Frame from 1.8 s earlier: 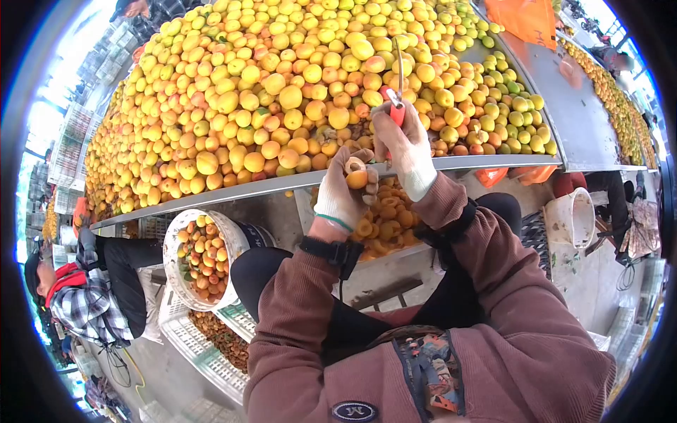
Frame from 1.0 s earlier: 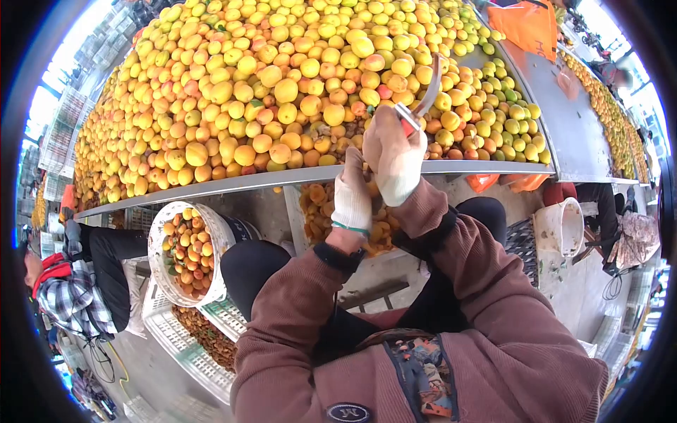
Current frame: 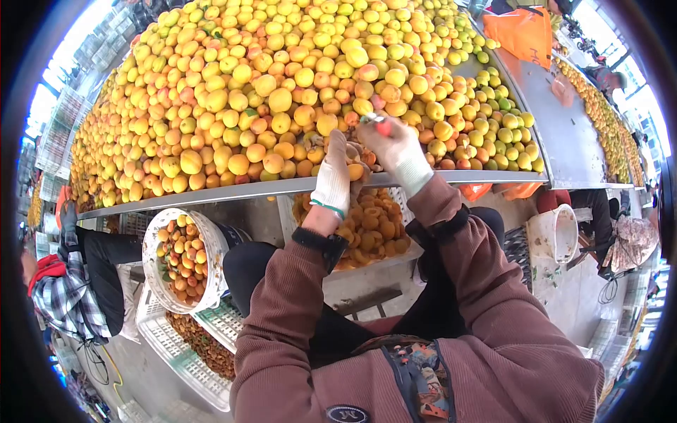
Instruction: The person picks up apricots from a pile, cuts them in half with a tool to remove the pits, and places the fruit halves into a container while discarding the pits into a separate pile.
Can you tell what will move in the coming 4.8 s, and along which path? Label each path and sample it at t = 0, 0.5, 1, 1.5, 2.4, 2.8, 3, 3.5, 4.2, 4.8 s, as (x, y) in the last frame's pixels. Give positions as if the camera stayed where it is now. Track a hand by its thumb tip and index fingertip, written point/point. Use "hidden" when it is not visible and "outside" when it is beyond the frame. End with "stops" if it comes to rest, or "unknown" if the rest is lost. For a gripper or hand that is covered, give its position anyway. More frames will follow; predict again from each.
red-handled curved pitting knife: (378, 123) (408, 108) (395, 127) (390, 122) (363, 137) (362, 142) (360, 145) (349, 148) (341, 159) (347, 153)
small yellow-orange apricot: hidden hidden hidden (352, 130) (347, 144) (341, 145) (337, 145) (330, 134) stops
left hand: (331, 129)/(359, 149) (360, 185)/(365, 179) (352, 156)/(346, 147) (352, 137)/(342, 120) (341, 139)/(353, 136) (344, 146)/(345, 137) (341, 146)/(334, 137) (319, 132)/(331, 120) (313, 132)/(338, 136) (330, 141)/(330, 126)
right hand: (370, 117)/(367, 125) (393, 113)/(395, 114) (381, 137)/(387, 139) (385, 129)/(375, 138) (366, 145)/(353, 156) (356, 151)/(343, 165) (354, 156)/(364, 159) (345, 160)/(344, 168) (337, 170)/(350, 164) (343, 166)/(341, 165)

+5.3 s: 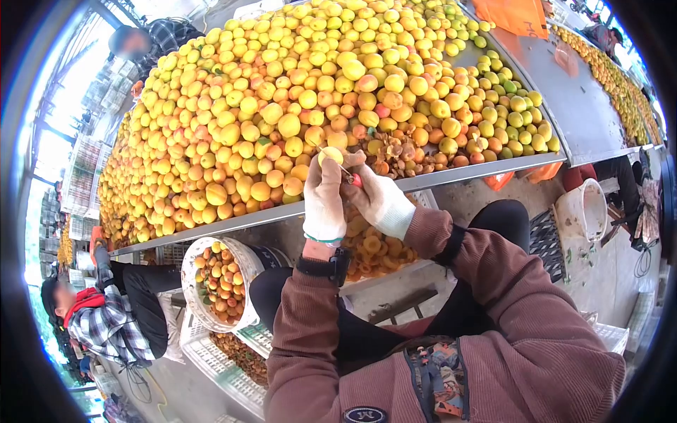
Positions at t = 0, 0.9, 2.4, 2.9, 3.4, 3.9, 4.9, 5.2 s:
red-handled curved pitting knife: (350, 176) (347, 177) (392, 122) (386, 154) (398, 132) (430, 109) (420, 145) (396, 141)
small yellow-orange apricot: (330, 159) (330, 165) (359, 188) hidden hidden hidden hidden hidden
large yellow apricot: (337, 140) (337, 140) (337, 140) (337, 140) (337, 140) (337, 140) (352, 151) (359, 156)
left hand: (322, 154)/(348, 155) (314, 163)/(349, 160) (339, 171)/(365, 185) (361, 178)/(377, 181) (375, 178)/(387, 180) (359, 155)/(364, 158) (349, 146)/(326, 135) (361, 162)/(355, 144)
right hand: (344, 188)/(352, 175) (345, 189)/(351, 177) (374, 128)/(376, 136) (356, 154)/(358, 154) (374, 134)/(379, 156) (413, 103)/(417, 128) (407, 145)/(406, 155) (400, 145)/(385, 159)

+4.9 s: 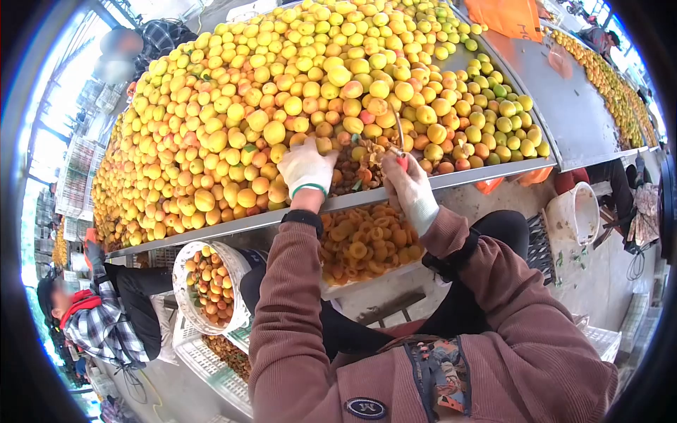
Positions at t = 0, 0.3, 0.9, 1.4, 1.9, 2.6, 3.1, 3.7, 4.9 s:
red-handled curved pitting knife: (401, 154) (375, 152) (353, 174) (350, 184) (345, 187) (343, 182) (345, 179) (342, 174) (345, 153)
large yellow apricot: (334, 162) (340, 165) (332, 185) (330, 189) (318, 177) (328, 166) (324, 168) (325, 161) (317, 175)
left hand: (332, 154)/(310, 142) (340, 172)/(336, 154) (340, 189)/(342, 172) (335, 195)/(332, 174) (318, 182)/(322, 159) (316, 166)/(336, 160) (325, 164)/(326, 150) (327, 162)/(317, 143) (297, 166)/(326, 158)
right hand: (387, 155)/(387, 164) (378, 156)/(364, 170) (352, 180)/(342, 191) (345, 197)/(358, 193) (339, 197)/(339, 203) (337, 192)/(339, 183) (340, 194)/(339, 189) (336, 186)/(333, 193) (334, 173)/(350, 173)

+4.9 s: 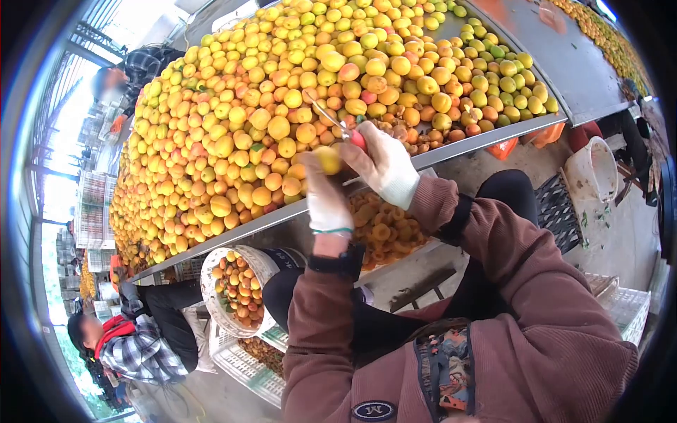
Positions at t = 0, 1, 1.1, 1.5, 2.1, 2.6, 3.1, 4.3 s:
red-handled curved pitting knife: (349, 133) (363, 130) (343, 160) (391, 105) (364, 172) (395, 114) (402, 105) (369, 145)
large yellow apricot: (326, 161) (347, 175) (336, 177) (364, 180) (363, 183) (361, 186) (358, 176) hidden
left hand: (305, 155)/(333, 143) (327, 159)/(354, 158) (314, 160)/(338, 156) (341, 163)/(366, 169) (348, 170)/(366, 162) (341, 161)/(359, 168) (340, 163)/(364, 159) (348, 182)/(343, 171)
right hand: (341, 154)/(359, 153) (360, 148)/(363, 149) (350, 168)/(355, 164) (363, 106)/(369, 108) (333, 171)/(346, 171) (372, 113)/(392, 139) (383, 94)/(384, 132) (352, 121)/(354, 159)

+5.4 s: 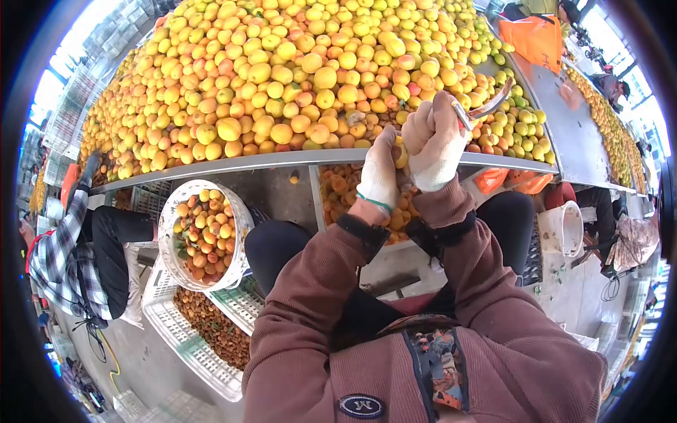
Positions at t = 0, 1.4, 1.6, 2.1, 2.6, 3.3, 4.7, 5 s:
red-handled curved pitting knife: (462, 116) (475, 104) (474, 109) (455, 108) (434, 112) (464, 97) (473, 98) (468, 109)
large yellow apricot: (399, 154) (394, 145) (394, 143) (396, 152) (398, 160) (391, 143) (402, 144) (401, 146)
left hand: (385, 127)/(402, 142) (382, 125)/(403, 136) (375, 121)/(396, 119) (396, 142)/(394, 131) (394, 138)/(411, 139) (372, 120)/(394, 129) (387, 120)/(406, 140) (383, 115)/(409, 134)
right hand: (443, 91)/(441, 126) (452, 83)/(451, 118) (458, 85)/(449, 122) (441, 85)/(433, 120) (409, 103)/(411, 118) (433, 88)/(438, 119) (448, 85)/(452, 113) (442, 93)/(442, 119)

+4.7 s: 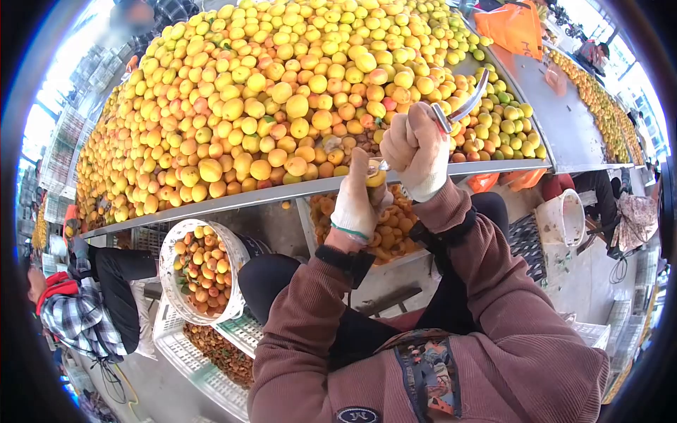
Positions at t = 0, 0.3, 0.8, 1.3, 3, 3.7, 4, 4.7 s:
red-handled curved pitting knife: (441, 118) (436, 131) (436, 121) (443, 128) (422, 131) (395, 174) (381, 182) (414, 120)
large yellow apricot: (374, 173) (374, 176) (374, 188) (384, 181) (382, 178) hidden hidden hidden
left hand: (356, 151)/(379, 167) (351, 147)/(381, 161) (364, 156)/(384, 170) (390, 164)/(398, 159) (400, 177)/(385, 150) (363, 148)/(385, 158) (355, 149)/(380, 168) (383, 201)/(386, 195)
right hand: (412, 108)/(419, 139) (405, 118)/(409, 147) (411, 115)/(421, 149) (428, 124)/(421, 134) (412, 133)/(407, 130) (385, 190)/(383, 167) (377, 199)/(377, 172) (413, 128)/(417, 120)

